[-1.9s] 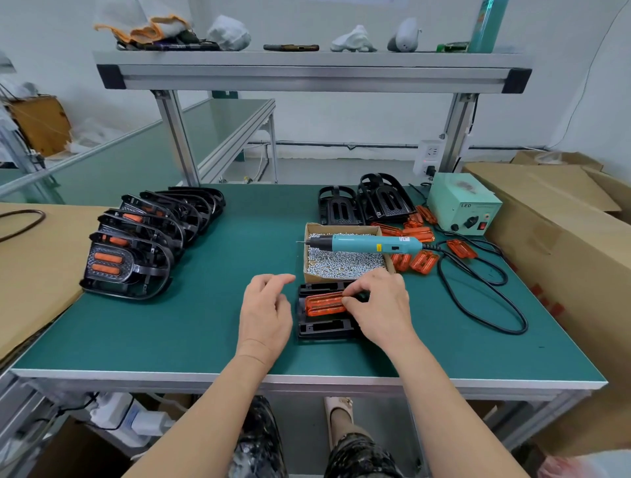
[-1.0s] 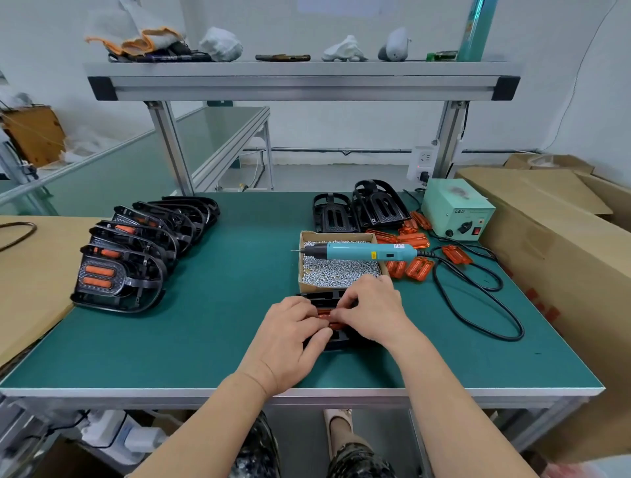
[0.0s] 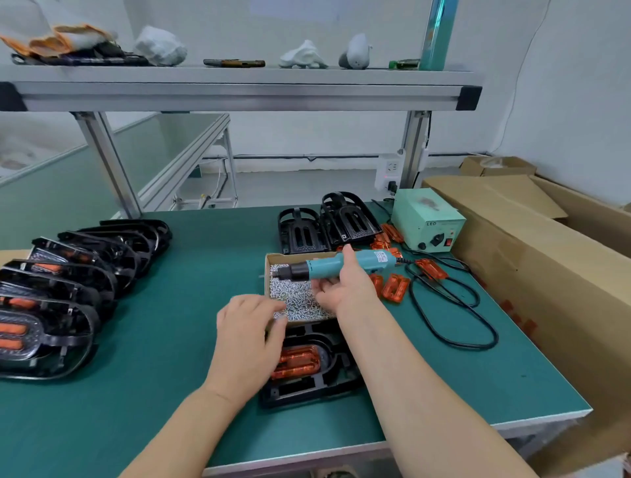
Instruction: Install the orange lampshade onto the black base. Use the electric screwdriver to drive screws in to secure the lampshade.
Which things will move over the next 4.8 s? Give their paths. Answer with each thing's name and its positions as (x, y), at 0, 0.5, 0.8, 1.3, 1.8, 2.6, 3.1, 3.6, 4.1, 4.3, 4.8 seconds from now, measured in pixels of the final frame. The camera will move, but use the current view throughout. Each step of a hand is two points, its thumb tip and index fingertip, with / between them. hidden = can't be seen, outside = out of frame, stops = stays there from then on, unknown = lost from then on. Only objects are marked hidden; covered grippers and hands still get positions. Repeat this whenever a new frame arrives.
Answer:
teal electric screwdriver: (335, 265) (358, 245) (364, 253) (364, 257) (368, 271) (358, 298) (355, 299) (352, 298) (346, 292) (343, 288) (338, 288)
small silver screw: hidden hidden hidden hidden (295, 299) (272, 343) (269, 350) (270, 351) stops
left hand: (282, 313)/(286, 310) (300, 297)/(307, 289) (296, 296)/(307, 299) (302, 290)/(301, 296) (291, 312)/(298, 305) (267, 357)/(271, 348) (268, 357)/(265, 349) (269, 358)/(269, 351) (269, 361)/(277, 345) stops
right hand: (338, 241)/(325, 256) (356, 223)/(356, 234) (357, 231)/(356, 238) (362, 230)/(361, 241) (364, 244)/(365, 252) (353, 273)/(356, 283) (348, 275)/(352, 283) (343, 276)/(345, 285) (336, 268)/(342, 278) (330, 263)/(335, 276) (325, 261)/(333, 274)

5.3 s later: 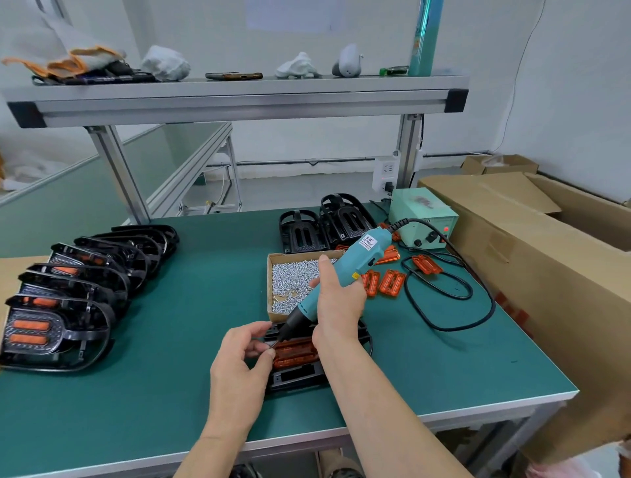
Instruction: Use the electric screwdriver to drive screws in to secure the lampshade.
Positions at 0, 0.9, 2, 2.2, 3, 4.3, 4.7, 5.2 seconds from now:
teal electric screwdriver: (337, 281) (345, 272) (365, 245) (359, 244) (348, 252) (375, 238) (398, 279) (396, 273)
small silver screw: (272, 346) (276, 337) (317, 332) (318, 335) (317, 342) hidden hidden hidden
left hand: (268, 353)/(273, 326) (309, 364)/(290, 322) (305, 353)/(308, 362) (302, 354)/(305, 365) (302, 353)/(305, 364) (300, 353)/(302, 368) (301, 352)/(302, 370) (292, 305)/(294, 316)
right hand: (322, 257)/(329, 268) (330, 249)/(336, 260) (339, 225)/(349, 237) (331, 227)/(342, 242) (322, 243)/(333, 253) (350, 217)/(354, 230) (403, 257)/(393, 261) (400, 255)/(391, 262)

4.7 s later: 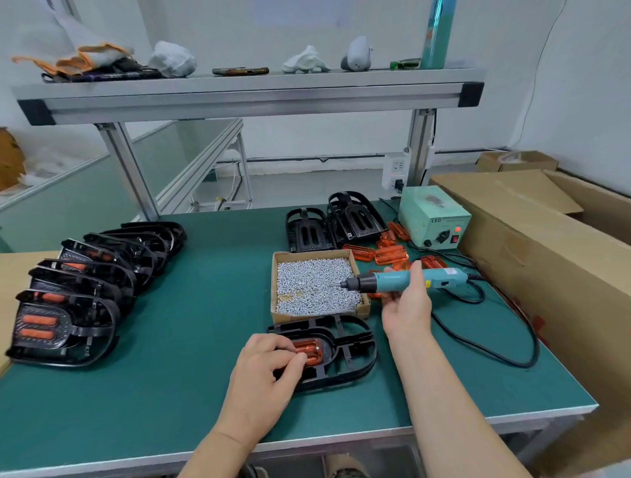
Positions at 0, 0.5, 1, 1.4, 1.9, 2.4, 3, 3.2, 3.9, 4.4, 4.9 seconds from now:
teal electric screwdriver: (405, 281) (404, 275) (402, 275) (402, 275) (409, 276) (380, 275) (359, 282) (354, 284) (339, 289) stops
small silver screw: hidden hidden hidden hidden (312, 294) (299, 326) (278, 343) (270, 346) (262, 350) (257, 345) (254, 344)
left hand: (303, 355)/(304, 373) (294, 307)/(297, 318) (309, 305)/(315, 298) (309, 292)/(308, 303) (310, 297)/(315, 293) (292, 334)/(301, 327) (274, 349)/(278, 346) (269, 351)/(272, 350) (258, 355)/(261, 355) (254, 351)/(254, 344) (251, 353)/(256, 322)
right hand: (411, 258)/(401, 263) (408, 256)/(398, 263) (406, 256)/(398, 262) (405, 256)/(397, 263) (409, 253)/(402, 261) (376, 246)/(374, 257) (351, 255)/(353, 264) (345, 258)/(347, 266) (332, 263)/(334, 272) (331, 267)/(332, 277) (336, 267)/(339, 275)

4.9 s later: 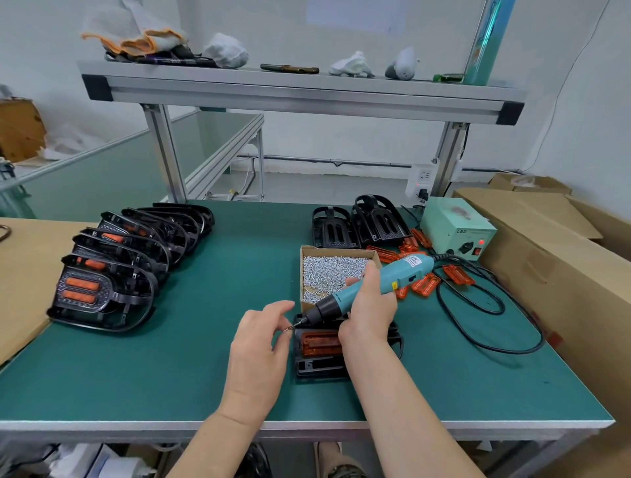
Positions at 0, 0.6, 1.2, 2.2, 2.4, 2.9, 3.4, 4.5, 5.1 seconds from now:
teal electric screwdriver: (370, 287) (375, 282) (387, 266) (355, 255) (349, 254) (349, 255) (389, 230) (360, 272) (361, 273)
small silver screw: (288, 328) (294, 328) (309, 330) hidden hidden hidden hidden hidden hidden
left hand: (283, 336)/(292, 307) (295, 336)/(295, 301) (326, 355)/(309, 312) (328, 358)/(306, 311) (329, 358)/(307, 312) (329, 358)/(308, 313) (329, 358)/(306, 312) (329, 358)/(305, 312) (324, 351)/(306, 314)
right hand: (368, 263)/(368, 273) (371, 257)/(371, 270) (378, 244)/(380, 252) (332, 242)/(340, 251) (325, 243)/(334, 247) (324, 248)/(334, 258) (373, 208)/(375, 218) (375, 276)/(373, 278) (409, 341)/(377, 320)

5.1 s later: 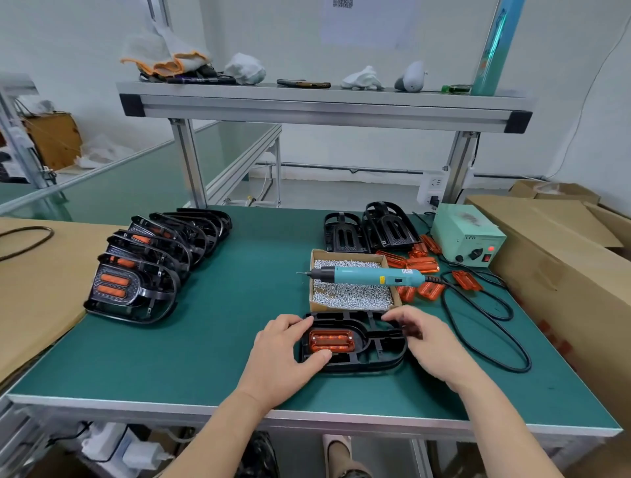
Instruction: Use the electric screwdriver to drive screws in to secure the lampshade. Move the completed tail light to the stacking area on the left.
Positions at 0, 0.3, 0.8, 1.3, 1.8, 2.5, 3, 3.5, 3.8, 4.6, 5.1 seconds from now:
orange lampshade: (332, 341) (314, 330) (278, 292) (257, 288) (188, 279) (94, 302) stops
black tail light base: (352, 342) (336, 333) (298, 297) (278, 293) (210, 283) (120, 303) (117, 307) stops
left hand: (329, 347)/(314, 313) (297, 322)/(287, 300) (268, 318)/(241, 296) (268, 315)/(250, 309) (200, 313)/(191, 310) (106, 325)/(89, 335) (102, 341)/(84, 338) (212, 310)/(205, 303) (291, 314)/(284, 303) (302, 315)/(293, 310) (302, 316)/(293, 309)
right hand: (413, 343)/(382, 321) (377, 340)/(367, 326) (337, 317)/(331, 318) (314, 317)/(308, 322) (313, 330)/(306, 318) (316, 329)/(306, 324) (317, 328)/(305, 324) (315, 331)/(304, 326) (317, 332)/(304, 327) (332, 294)/(324, 287) (388, 237)/(407, 225)

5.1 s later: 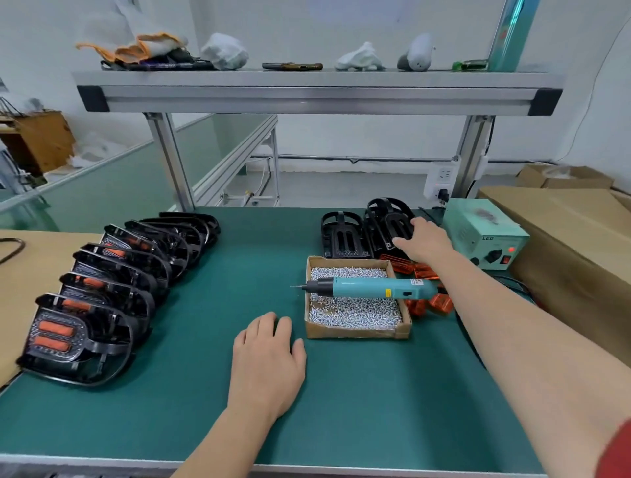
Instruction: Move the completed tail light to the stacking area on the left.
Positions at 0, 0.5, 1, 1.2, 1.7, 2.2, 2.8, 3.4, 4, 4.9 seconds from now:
black tail light base: (392, 222) (393, 224) (408, 198) (403, 220) (380, 277) (370, 347) (361, 343) (362, 376) (345, 376) (351, 377)
left hand: (297, 338)/(288, 328) (297, 338)/(287, 328) (296, 336)/(286, 326) (296, 335)/(284, 327) (322, 353)/(312, 332) (339, 383)/(334, 339) (333, 376)/(323, 364) (329, 369)/(321, 377) (315, 366)/(321, 381) (308, 365)/(315, 380)
right hand: (393, 239)/(415, 225) (392, 244)/(422, 226) (402, 229)/(428, 215) (397, 260)/(415, 244) (366, 326)/(384, 295) (328, 390)/(326, 357) (357, 360)/(355, 334) (427, 343)/(416, 334) (394, 345)/(383, 333) (421, 328)/(409, 298)

